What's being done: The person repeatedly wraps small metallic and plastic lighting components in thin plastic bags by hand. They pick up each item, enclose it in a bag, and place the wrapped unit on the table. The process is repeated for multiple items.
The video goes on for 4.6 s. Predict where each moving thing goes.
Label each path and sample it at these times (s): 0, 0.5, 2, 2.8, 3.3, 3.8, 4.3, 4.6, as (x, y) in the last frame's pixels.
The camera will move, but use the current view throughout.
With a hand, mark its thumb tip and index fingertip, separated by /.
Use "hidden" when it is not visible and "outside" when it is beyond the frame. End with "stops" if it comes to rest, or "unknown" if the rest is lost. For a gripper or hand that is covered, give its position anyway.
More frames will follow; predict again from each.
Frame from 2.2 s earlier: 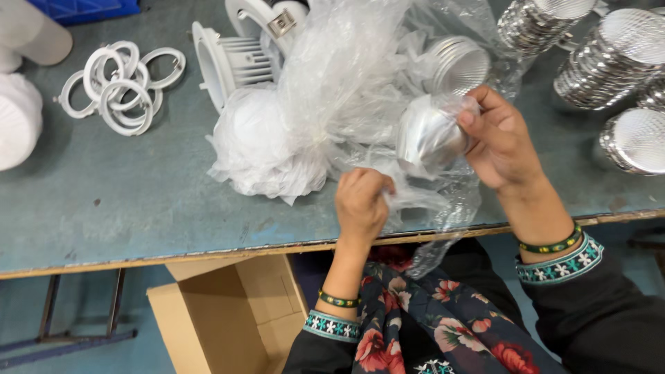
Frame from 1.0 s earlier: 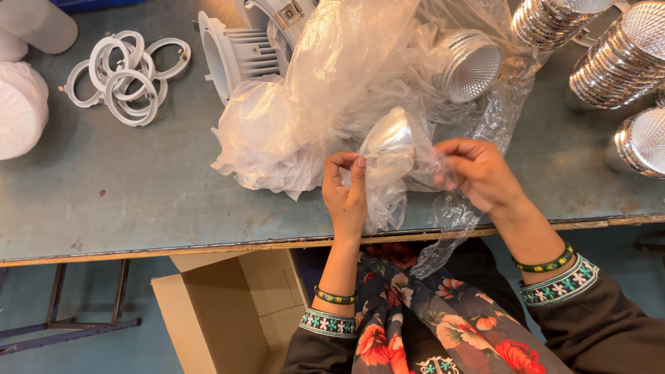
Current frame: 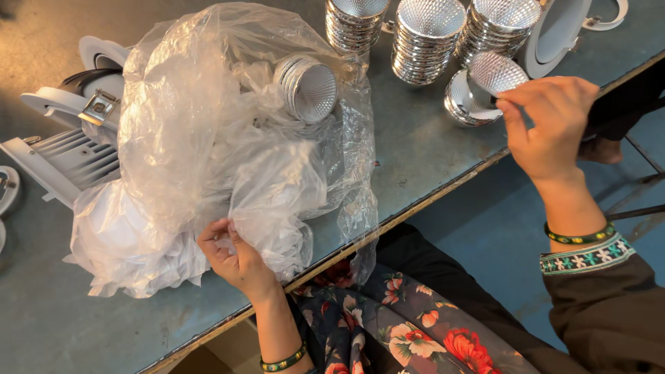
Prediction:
silver reflector cup: (492, 81) (473, 95) stops
silver reflector cup: (313, 91) (313, 91) (277, 191) (274, 178) (265, 175) (270, 173) (268, 172) (311, 153)
bunch of small thin plastic bags: (272, 213) (287, 221) (292, 254) (286, 240) (288, 235) stops
left hand: (230, 224)/(225, 222) (258, 219)/(247, 234) (296, 224)/(241, 191) (243, 221)/(243, 216) (245, 220)/(247, 214) (246, 218)/(249, 213) (249, 218)/(252, 213) (243, 220)/(244, 216)
right hand: (499, 105)/(505, 104) (437, 111)/(440, 105) (286, 192)/(288, 181) (324, 163)/(319, 152) (328, 139)/(318, 133) (299, 173)/(282, 133) (300, 173)/(293, 162) (334, 149)/(329, 149)

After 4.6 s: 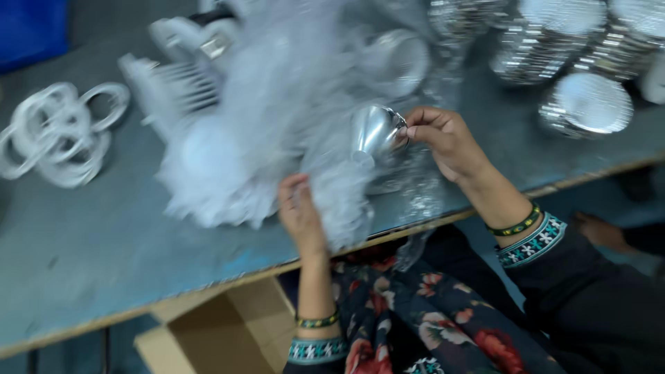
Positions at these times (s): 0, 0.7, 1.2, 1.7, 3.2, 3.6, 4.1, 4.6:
silver reflector cup: (377, 133) (571, 99) stops
silver reflector cup: (401, 64) (401, 64) (401, 64) (391, 60) (360, 153) (329, 140) (329, 144) (334, 150)
bunch of small thin plastic bags: (341, 203) (337, 181) (341, 183) (344, 181) (342, 212) (336, 206) (330, 207) (331, 208)
left hand: (304, 181)/(305, 178) (305, 183)/(301, 169) (335, 190)/(317, 199) (320, 200)/(326, 170) (318, 181)/(317, 180) (308, 181)/(307, 181) (299, 189)/(291, 182) (298, 188)/(291, 182)
right hand: (409, 131)/(403, 130) (582, 123)/(586, 127) (459, 120)/(461, 113) (369, 85)/(374, 69) (398, 163)/(388, 150) (411, 128)/(405, 127) (389, 131)/(392, 132) (391, 139)/(375, 146)

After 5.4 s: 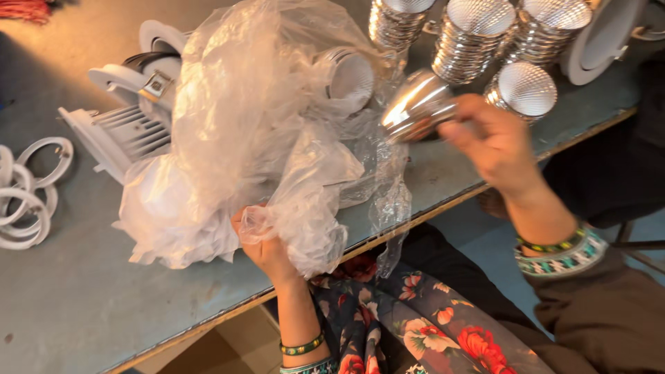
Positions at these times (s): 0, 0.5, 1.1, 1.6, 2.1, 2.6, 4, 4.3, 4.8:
silver reflector cup: (418, 106) (526, 83) (523, 93) stops
silver reflector cup: (348, 81) (348, 81) (348, 81) (341, 80) (323, 148) (313, 169) (299, 191) (297, 193) (317, 184)
bunch of small thin plastic bags: (310, 208) (310, 208) (304, 204) (305, 211) (326, 232) (314, 236) (326, 236) (320, 245) (324, 244)
left hand: (269, 225)/(259, 211) (266, 213)/(261, 210) (270, 214)/(258, 205) (288, 212)/(276, 213) (321, 216)/(286, 188) (300, 210)/(282, 198) (294, 214)/(275, 207) (287, 219)/(272, 212) (283, 216)/(279, 217)
right hand: (448, 132)/(446, 119) (534, 115)/(535, 108) (384, 123)/(380, 110) (338, 117)/(334, 98) (346, 135)/(345, 136) (333, 160)/(328, 157) (344, 197)/(333, 190) (339, 187)/(324, 191) (345, 186)/(351, 185)

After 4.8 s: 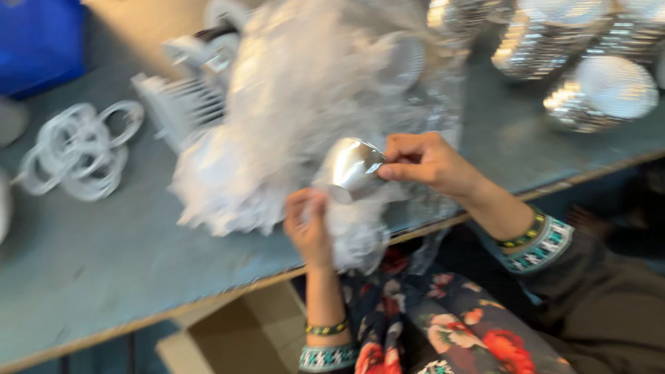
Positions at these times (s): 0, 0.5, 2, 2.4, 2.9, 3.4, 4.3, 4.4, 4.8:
silver reflector cup: (354, 168) (648, 63) (530, 121) stops
silver reflector cup: (398, 62) (398, 62) (380, 48) (402, 78) (407, 68) (318, 188) (331, 203) stops
bunch of small thin plastic bags: (355, 229) (341, 206) (343, 204) (340, 202) (344, 203) (345, 246) (353, 254) stops
left hand: (318, 197)/(314, 198) (308, 195)/(301, 197) (310, 193)/(306, 192) (308, 194)/(302, 191) (314, 201)/(323, 192) (339, 216)/(301, 170) (352, 234)/(314, 176) stops
right hand: (383, 172)/(389, 172) (646, 93)/(653, 90) (382, 58)/(382, 58) (428, 58)/(411, 60) (429, 83)/(410, 81) (349, 222)/(324, 195) (336, 193)/(336, 192) stops

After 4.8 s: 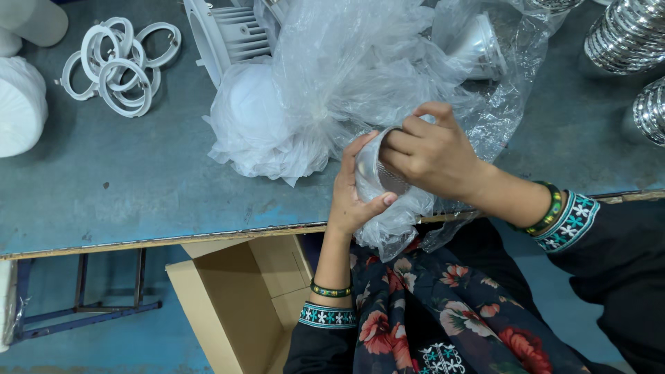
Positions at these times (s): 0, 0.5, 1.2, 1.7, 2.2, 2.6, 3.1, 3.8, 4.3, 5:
silver reflector cup: (383, 166) (382, 166) (394, 165) (398, 166) (394, 158) (390, 152) (392, 153) (394, 157) (412, 136) (396, 150)
bunch of small thin plastic bags: (393, 221) (391, 223) (392, 222) (394, 222) (392, 221) (393, 220) (393, 221) (392, 220) (394, 205) (395, 205)
left hand: (397, 198)/(371, 134) (400, 199)/(374, 136) (395, 198)/(376, 135) (408, 200)/(384, 138) (413, 194)/(373, 131) (412, 188)/(368, 130) (415, 194)/(369, 132) (416, 192)/(371, 131) (390, 168)/(375, 143) (370, 166)/(368, 165)
right hand: (389, 156)/(387, 153) (392, 170)/(392, 163) (475, 171)/(473, 168) (427, 167)/(411, 148) (417, 188)/(405, 155) (453, 151)/(448, 143) (446, 146)/(427, 126) (425, 172)/(414, 151) (435, 151)/(425, 137) (442, 151)/(427, 153)

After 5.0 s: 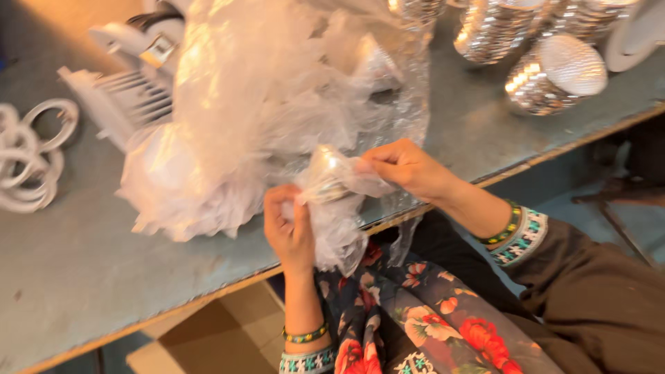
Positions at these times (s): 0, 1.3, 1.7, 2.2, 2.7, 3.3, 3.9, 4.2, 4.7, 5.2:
silver reflector cup: (328, 173) (553, 37) (573, 59) (565, 63) (573, 64) stops
wrapped silver reflector cups: (374, 66) (374, 66) (374, 66) (374, 66) (359, 65) (382, 68) (380, 110) (378, 110) (382, 108) (378, 128)
bunch of small thin plastic bags: (335, 229) (328, 194) (326, 194) (332, 200) (317, 204) (319, 212) (335, 85) (304, 21) (320, 22) (309, 30)
large clear plastic bag: (270, 88) (270, 88) (270, 88) (270, 88) (270, 88) (270, 88) (270, 88) (304, 65) (317, 54) (296, 69)
left hand: (302, 198)/(299, 198) (294, 205)/(284, 203) (290, 205)/(288, 194) (292, 207)/(294, 198) (299, 201)/(284, 209) (288, 203)/(282, 190) (316, 63)/(314, 43) (298, 28)/(304, 14) (341, 62)/(341, 33) (325, 56)/(316, 41)
right hand: (363, 168)/(353, 172) (592, 64)/(591, 57) (598, 94)/(595, 83) (547, 94)/(552, 85) (365, 81)/(369, 77) (394, 77)/(386, 66) (375, 145)/(374, 130) (382, 147)/(383, 134) (382, 144)/(382, 131) (377, 156)/(371, 146)

